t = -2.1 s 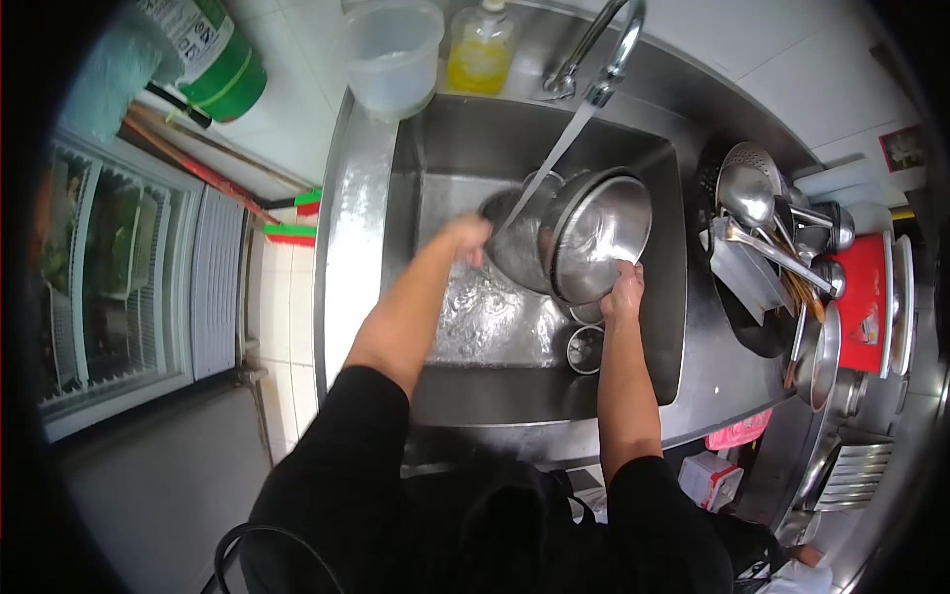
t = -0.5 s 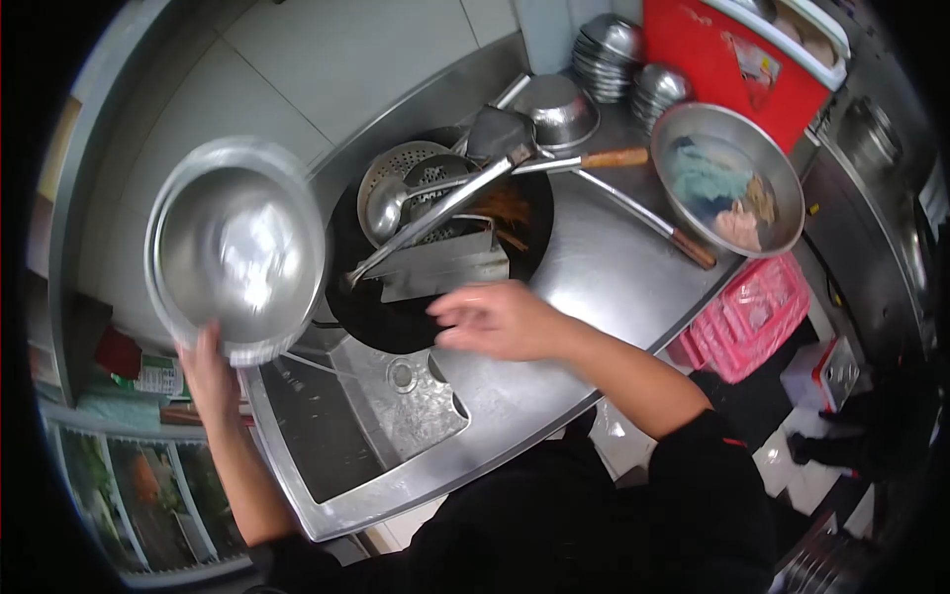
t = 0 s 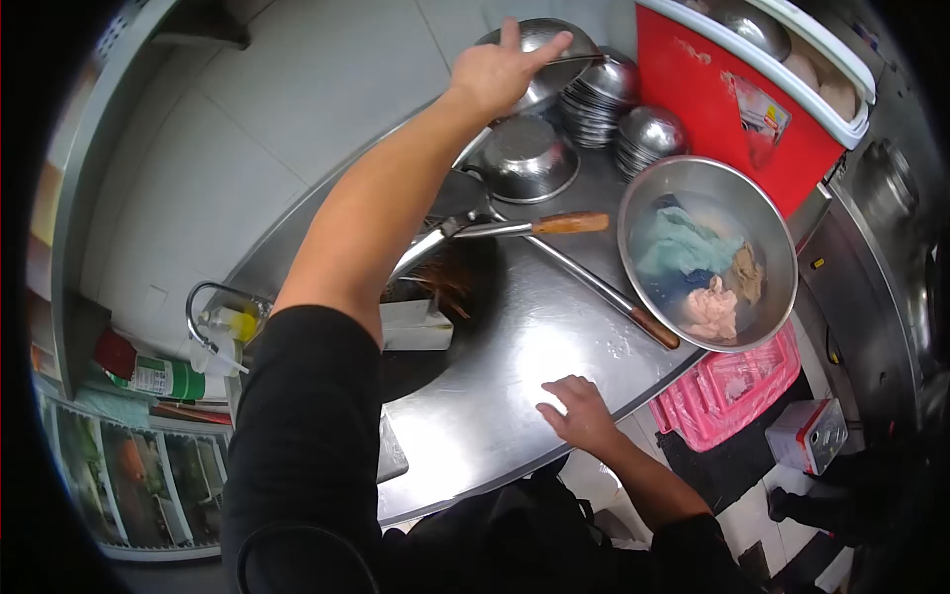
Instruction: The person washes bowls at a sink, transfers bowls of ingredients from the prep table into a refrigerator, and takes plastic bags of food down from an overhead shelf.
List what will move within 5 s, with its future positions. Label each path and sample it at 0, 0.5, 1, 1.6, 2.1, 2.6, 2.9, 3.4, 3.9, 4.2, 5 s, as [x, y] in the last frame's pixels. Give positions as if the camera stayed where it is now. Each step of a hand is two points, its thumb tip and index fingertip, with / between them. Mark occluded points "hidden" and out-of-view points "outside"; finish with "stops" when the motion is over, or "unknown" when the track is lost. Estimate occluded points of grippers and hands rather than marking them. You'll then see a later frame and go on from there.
nested steel mixing bowls: [537, 62] [518, 140] [520, 137] [511, 135] [514, 133] [515, 151] stops
left hand: [512, 77]/[566, 43] [541, 160]/[555, 129] [547, 144]/[538, 138] [533, 132]/[518, 126] [532, 135]/[518, 139] [447, 205]/[459, 169] [271, 306]/[281, 291] [246, 376]/[253, 374] [258, 329]/[265, 328] [253, 338]/[260, 333] [391, 554]/[396, 546]
right hand: [542, 407]/[548, 389] [548, 408]/[551, 387] [581, 240]/[587, 218] [585, 74]/[601, 46] [574, 69]/[596, 44] [527, 92]/[540, 64] [533, 117]/[540, 85] [495, 92]/[512, 68] [231, 394]/[233, 399] [276, 457]/[272, 444] outside

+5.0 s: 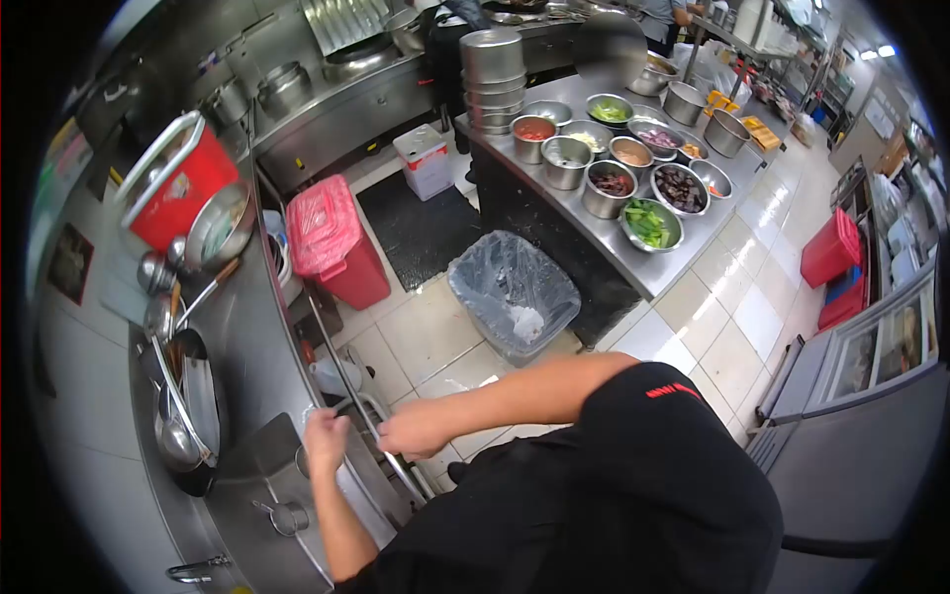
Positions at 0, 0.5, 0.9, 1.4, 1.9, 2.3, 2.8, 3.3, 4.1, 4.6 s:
left hand: [336, 417]/[331, 414] [548, 241]/[534, 240] [625, 115]/[612, 124] [707, 119]/[694, 102] [691, 104]/[680, 98] [661, 83]/[656, 83] [664, 76]/[656, 75] [655, 75]/[647, 74] [689, 74]/[678, 67] [703, 113]/[694, 110]
right hand: [413, 457]/[400, 446] [718, 336]/[716, 335] [758, 303]/[760, 305] [774, 290]/[776, 296] [778, 242]/[778, 246] [771, 202]/[770, 204] [779, 195]/[780, 199] [784, 214]/[785, 219] [783, 169]/[786, 170] [749, 143]/[744, 129]

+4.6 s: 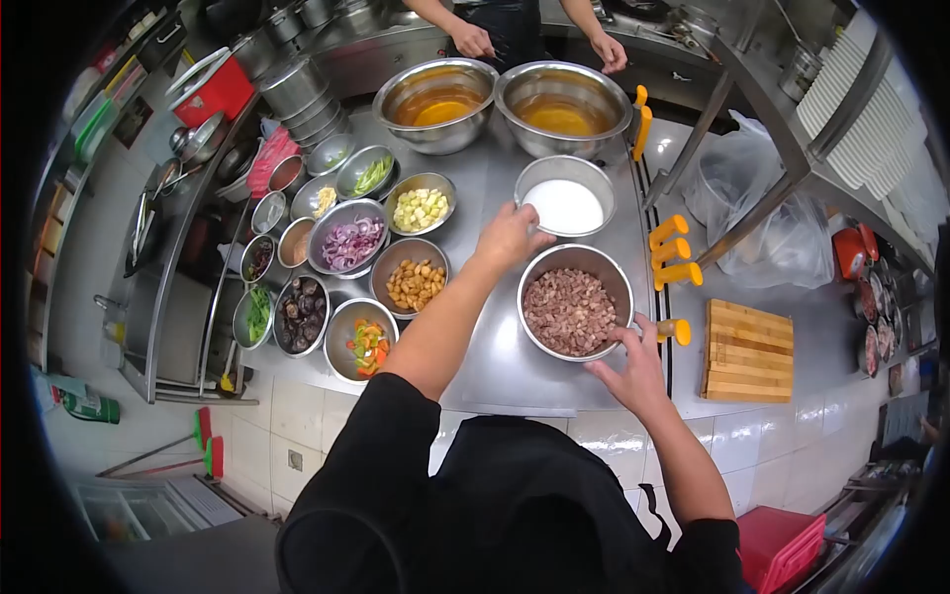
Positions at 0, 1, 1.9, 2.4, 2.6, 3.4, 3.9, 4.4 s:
steel pot of white liquid: [564, 200] [435, 186] [206, 496] [204, 525] [199, 526] [208, 531] [159, 508] [178, 519]
steel pot of diced meat: [574, 303] [563, 232] [555, 200] stops
glass refrigerator door: hidden hidden hidden hidden [147, 514] [147, 514] [135, 535] [97, 468]
left hand: [548, 241]/[532, 224] [406, 238]/[388, 234] [238, 517]/[229, 523] [219, 538]/[217, 546] [214, 537]/[215, 547] [205, 525]/[211, 536] [162, 507]/[166, 516] [177, 516]/[183, 526]
right hand: [595, 366]/[614, 332] [574, 292]/[598, 276] [249, 455]/[223, 431] [212, 515]/[196, 503] [201, 513]/[193, 504] unknown

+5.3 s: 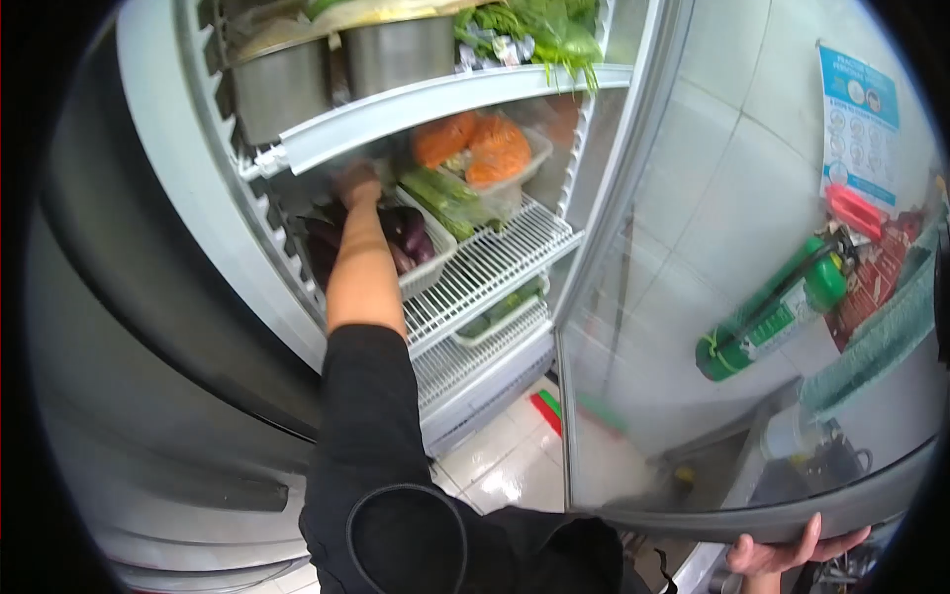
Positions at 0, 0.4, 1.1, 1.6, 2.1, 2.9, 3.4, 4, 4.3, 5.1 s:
steel pot of white liquid: [353, 171] [344, 189] hidden hidden hidden hidden hidden hidden hidden hidden
glass refrigerator door: [757, 297] [740, 348] hidden hidden hidden hidden hidden hidden hidden hidden
left hand: [365, 165]/[362, 165] [567, 397]/[571, 400] outside unknown
right hand: [754, 540]/[825, 513] [747, 533]/[830, 544] outside unknown

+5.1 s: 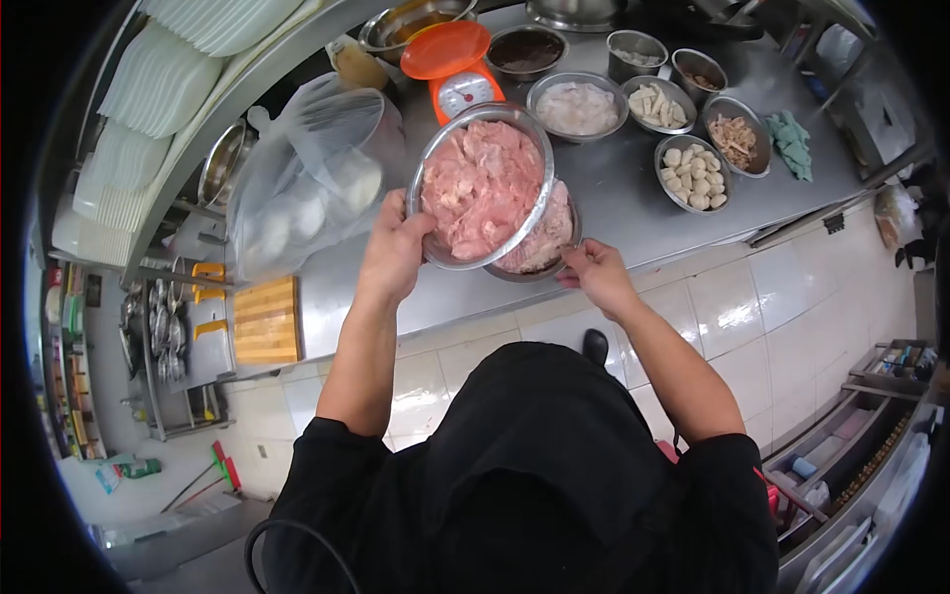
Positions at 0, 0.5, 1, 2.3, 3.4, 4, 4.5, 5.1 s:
steel bowl of pink sliced meat: [481, 186] [512, 219] [514, 222] [358, 264] [361, 260] [357, 261] [363, 290] [293, 425]
steel bowl of pale fatty meat: [537, 235] [536, 269] hidden hidden hidden [362, 303] hidden hidden
steel bowl of white meat slices: [576, 107] [576, 107] [576, 107] [576, 107] [589, 136] [439, 217] [352, 252] [274, 405]
left hand: [428, 219]/[433, 201] [462, 234]/[462, 233] [460, 228]/[465, 233] [362, 302]/[358, 293] [356, 293]/[367, 285] [359, 295]/[353, 284] [351, 308]/[347, 299] [292, 439]/[291, 430]
right hand: [566, 248]/[567, 258] [557, 170]/[548, 178] [563, 186]/[553, 188] [577, 154]/[580, 165] [617, 158]/[615, 161] [480, 224]/[480, 219] [362, 224]/[376, 229] [249, 390]/[257, 385]

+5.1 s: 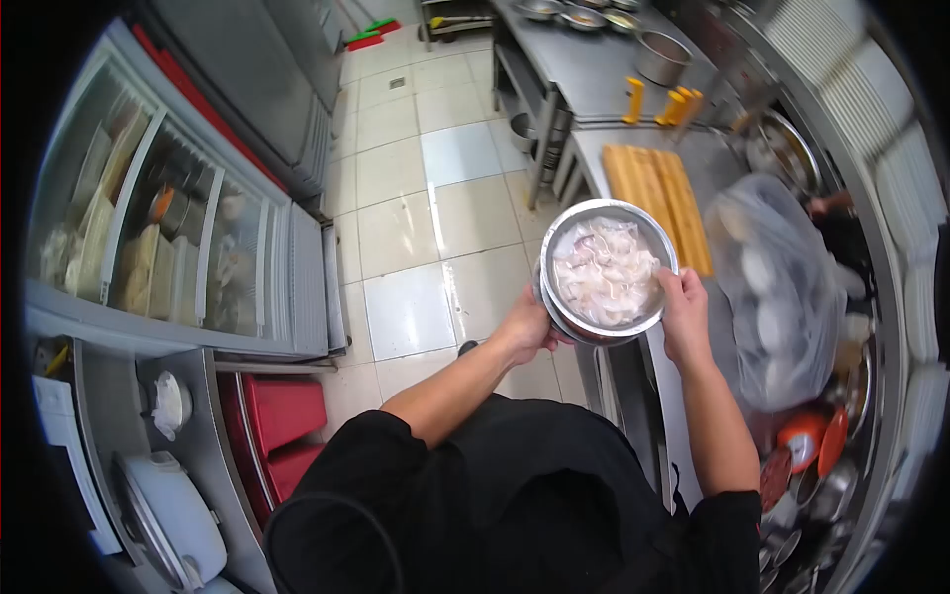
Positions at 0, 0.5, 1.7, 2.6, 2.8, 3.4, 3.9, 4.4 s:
steel bowl of pink sliced meat: [591, 312] [414, 133] [327, 42] hidden hidden hidden hidden hidden
steel bowl of white meat slices: [607, 269] [412, 101] [311, 33] outside outside outside outside [310, 10]
left hand: [560, 293]/[564, 281] [397, 128]/[412, 125] [319, 45]/[315, 50] [332, 3]/[333, 3] outside outside [341, 2]/[336, 8] [321, 20]/[318, 26]
right hand: [660, 270]/[661, 280] [486, 69]/[496, 74] outside outside outside outside outside [328, 3]/[304, 7]

